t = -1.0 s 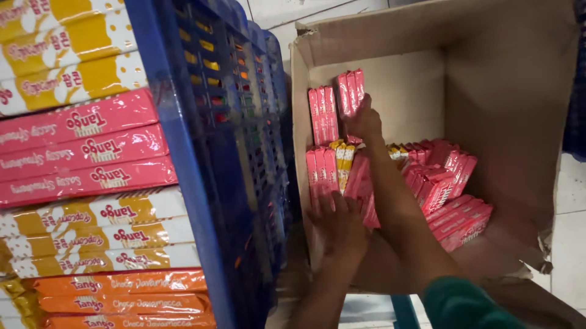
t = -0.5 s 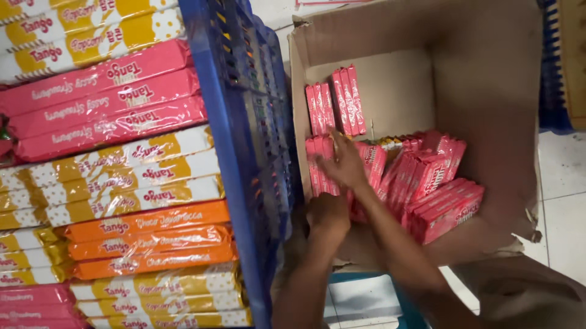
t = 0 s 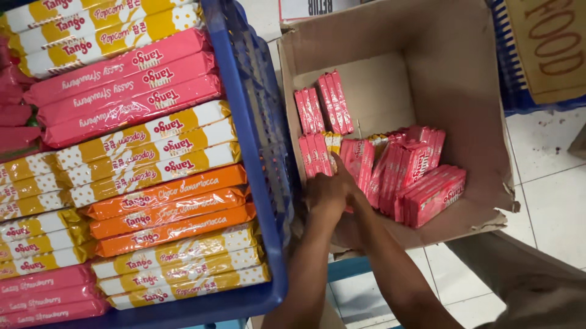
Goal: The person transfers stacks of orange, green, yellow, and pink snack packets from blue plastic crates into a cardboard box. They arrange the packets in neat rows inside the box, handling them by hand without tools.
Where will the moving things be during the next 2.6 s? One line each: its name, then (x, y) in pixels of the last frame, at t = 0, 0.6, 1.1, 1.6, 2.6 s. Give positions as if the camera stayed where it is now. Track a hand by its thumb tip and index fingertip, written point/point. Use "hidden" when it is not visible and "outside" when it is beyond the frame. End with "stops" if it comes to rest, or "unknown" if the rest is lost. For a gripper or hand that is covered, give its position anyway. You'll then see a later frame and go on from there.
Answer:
stack of pink wafer packets: (316, 160) (362, 164) (373, 145) (365, 80) (373, 101)
left hand: (338, 183)/(321, 175) (374, 157)/(339, 140) (364, 140)/(343, 133) (358, 189)/(346, 175) (360, 192)/(353, 164)
right hand: (323, 177)/(330, 153) (369, 173)/(374, 156) (370, 159)/(386, 124) (355, 91)/(378, 74) (428, 180)/(430, 153)

